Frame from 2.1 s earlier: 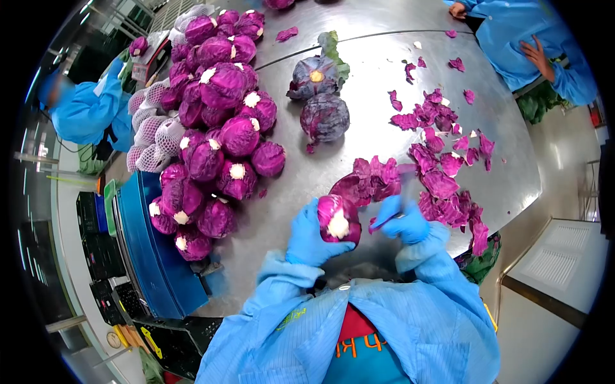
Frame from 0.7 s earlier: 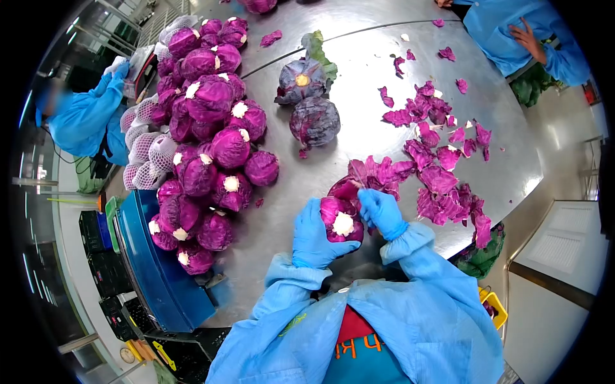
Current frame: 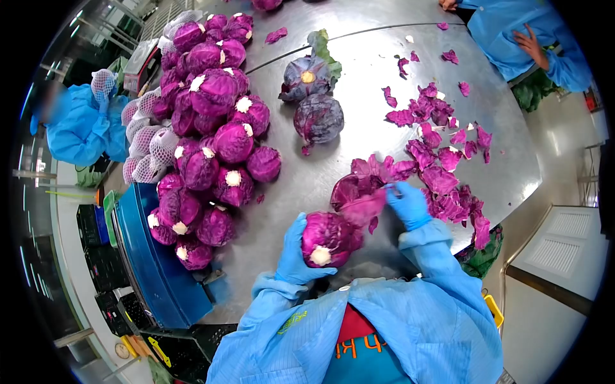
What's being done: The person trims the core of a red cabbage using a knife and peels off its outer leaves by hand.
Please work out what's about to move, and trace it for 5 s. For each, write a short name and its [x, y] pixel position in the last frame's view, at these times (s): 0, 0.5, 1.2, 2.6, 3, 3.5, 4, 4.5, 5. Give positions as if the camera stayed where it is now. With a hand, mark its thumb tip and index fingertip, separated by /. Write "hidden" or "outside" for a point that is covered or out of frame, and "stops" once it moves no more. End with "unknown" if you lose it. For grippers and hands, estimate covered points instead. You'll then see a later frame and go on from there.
trimmed red cabbage: [329, 240] [320, 236] [327, 225] [285, 242] [328, 230] [394, 222] stops
small knife: [389, 182] [338, 209] [393, 203] [346, 192] [438, 204] [405, 230] [400, 226] [393, 214] [414, 201]
red cabbage leaf: [365, 207] [416, 198] hidden hidden hidden hidden hidden hidden hidden
left hand: [335, 270]/[301, 220] [324, 266]/[296, 213] [336, 257]/[301, 205] [256, 258]/[275, 221] [318, 247]/[310, 209] [401, 248]/[376, 204] [401, 246]/[381, 204] [400, 243]/[369, 200] [401, 243]/[378, 204]
right hand: [386, 190]/[392, 189] [347, 234]/[335, 207] [396, 205]/[396, 194] [341, 221]/[340, 205] [432, 198]/[435, 188] [410, 244]/[409, 249] [409, 236]/[408, 239] [403, 225]/[408, 235] [408, 225]/[415, 215]

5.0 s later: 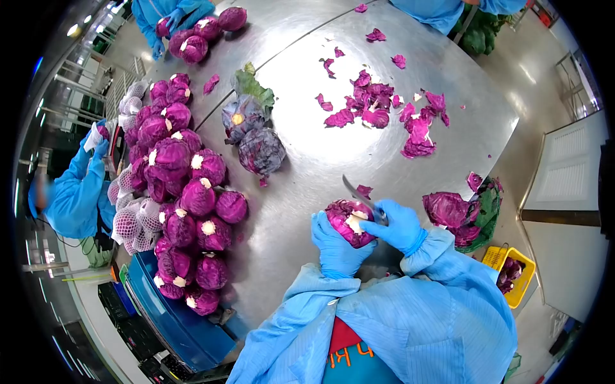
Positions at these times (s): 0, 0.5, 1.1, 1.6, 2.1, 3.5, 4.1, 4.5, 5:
trimmed red cabbage: [350, 222] [335, 225] [335, 236] [338, 225] [341, 223] [334, 255] [345, 240] [350, 233] [349, 230]
small knife: [363, 199] [341, 207] [442, 179] [343, 225] [370, 209] [382, 190] [360, 220] [361, 232] [356, 224]
red cabbage leaf: hidden hidden hidden hidden hidden [359, 204] [413, 164] stops
left hand: [371, 241]/[331, 212] [367, 229]/[343, 200] [347, 244]/[311, 213] [349, 242]/[324, 210] [354, 236]/[316, 203] [345, 276]/[301, 229] [362, 254]/[317, 226] [364, 250]/[329, 219] [359, 249]/[325, 213]
right hand: [363, 225]/[371, 211] [358, 224]/[365, 216] [441, 193]/[446, 188] [349, 241]/[345, 227] [370, 216]/[370, 207] [385, 197]/[379, 191] [372, 230]/[380, 232] [371, 240]/[381, 239] [367, 229]/[375, 237]

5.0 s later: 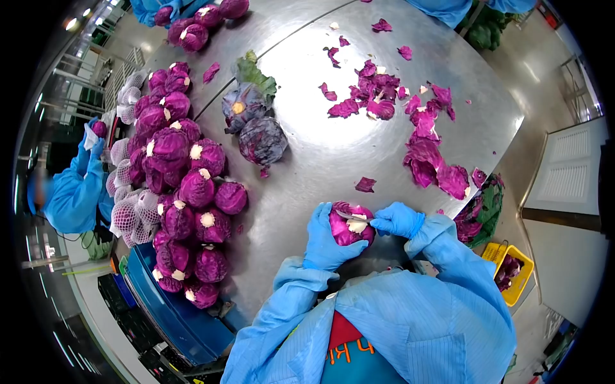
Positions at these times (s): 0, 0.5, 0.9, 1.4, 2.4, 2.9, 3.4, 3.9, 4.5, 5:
trimmed red cabbage: [352, 224] [350, 222] [351, 224] [355, 238] [327, 238] [333, 237] [338, 237] [339, 235] [335, 231] [336, 229]
small knife: [359, 218] [353, 207] [370, 191] [367, 171] [349, 194] [338, 208] [353, 213] [359, 227] [359, 199] [357, 215]
red cabbage leaf: hidden hidden hidden [363, 197] [436, 219] [443, 197] stops
left hand: [362, 243]/[328, 206] [363, 239]/[327, 203] [363, 239]/[329, 202] [363, 257]/[352, 213] [322, 258]/[302, 219] [338, 261]/[312, 216] [342, 261]/[319, 215] [345, 257]/[321, 213] [341, 237]/[311, 209] [347, 235]/[315, 208]
right hand: [371, 223]/[379, 231] [362, 217]/[377, 215] [365, 209]/[372, 206] [373, 191]/[379, 187] [423, 188]/[426, 169] [357, 240]/[350, 217] [363, 244]/[359, 222] [369, 245]/[375, 234] [357, 235]/[364, 196] [363, 224]/[363, 210]

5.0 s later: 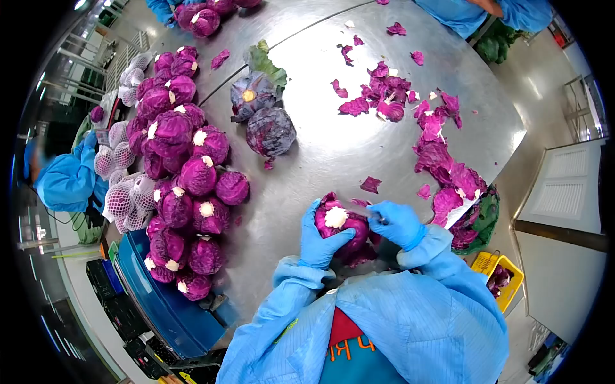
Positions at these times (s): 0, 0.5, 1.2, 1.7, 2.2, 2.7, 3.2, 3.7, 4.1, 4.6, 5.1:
trimmed red cabbage: [341, 227] [342, 224] [336, 224] [310, 249] [315, 238] [308, 239] [288, 234] [300, 234] [310, 233] [354, 223] [351, 218]
small knife: [363, 213] [376, 208] [401, 161] [319, 218] [319, 200] [327, 202] [334, 204] [357, 215] [374, 224] [378, 223] [365, 226]
long red cabbage leaf: hidden hidden hidden hidden hidden [353, 208] [320, 204] [363, 161] stops
left hand: [353, 232]/[320, 204] [351, 230]/[320, 203] [343, 234]/[318, 201] [294, 253]/[308, 243] [323, 243]/[288, 234] [306, 247]/[292, 229] [268, 240]/[283, 228] unknown
right hand: [369, 222]/[370, 208] [372, 232]/[367, 190] [381, 167]/[384, 150] [321, 263]/[324, 217] [323, 228]/[320, 211] [362, 192]/[365, 190] [316, 222]/[324, 199] [369, 193]/[379, 173] [363, 228]/[356, 220] [381, 226]/[385, 230] [370, 237]/[383, 234]

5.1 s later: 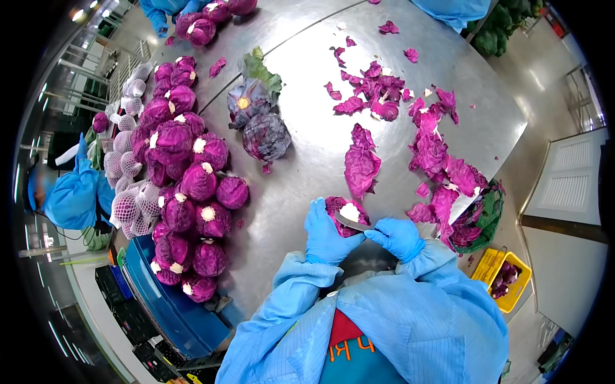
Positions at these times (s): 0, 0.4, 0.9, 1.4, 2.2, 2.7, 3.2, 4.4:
trimmed red cabbage: [346, 219] [356, 225] [343, 225] [342, 221] [345, 225] [343, 226] [337, 236] [338, 236]
small knife: [360, 227] [374, 182] [353, 224] [342, 211] [361, 203] [348, 209] hidden hidden
left hand: [364, 235]/[321, 200] [368, 242]/[336, 204] [357, 241]/[326, 208] [360, 238]/[318, 203] [359, 239]/[325, 211] [362, 244]/[322, 206] [350, 255]/[313, 215] [351, 257]/[313, 213]
right hand: [365, 237]/[378, 234] [374, 186]/[383, 193] [364, 232]/[373, 235] [355, 217]/[370, 226] [355, 221]/[362, 197] [350, 226]/[345, 211] [412, 171]/[414, 161] [370, 207]/[364, 191]

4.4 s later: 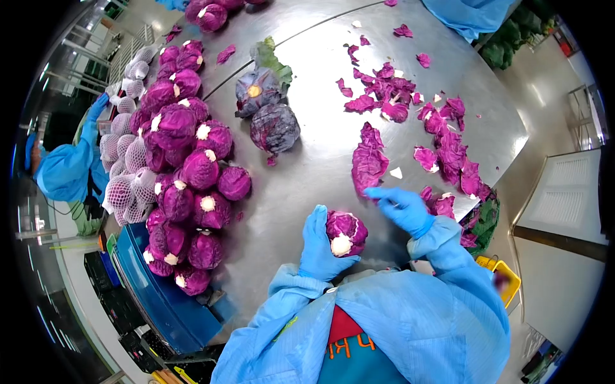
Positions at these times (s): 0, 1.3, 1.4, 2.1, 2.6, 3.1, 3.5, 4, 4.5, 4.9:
small knife: hidden [344, 222] [346, 226] [346, 235] [400, 199] [359, 229] [367, 230] [388, 225] [374, 213] [362, 203]
left hand: [356, 255]/[321, 209] [346, 265]/[314, 215] [345, 264]/[314, 214] [352, 265]/[334, 211] [348, 255]/[314, 206] [360, 255]/[331, 206] [361, 253]/[330, 205] [367, 250]/[334, 204] [358, 242]/[313, 205] [355, 241]/[314, 205]
right hand: [379, 206]/[374, 190] [355, 249]/[341, 227] [354, 250]/[342, 227] [363, 252]/[363, 235] [403, 224]/[403, 206] [362, 242]/[362, 228] [372, 245]/[371, 235] [380, 244]/[383, 237] [407, 214]/[404, 196] [354, 228]/[347, 205]

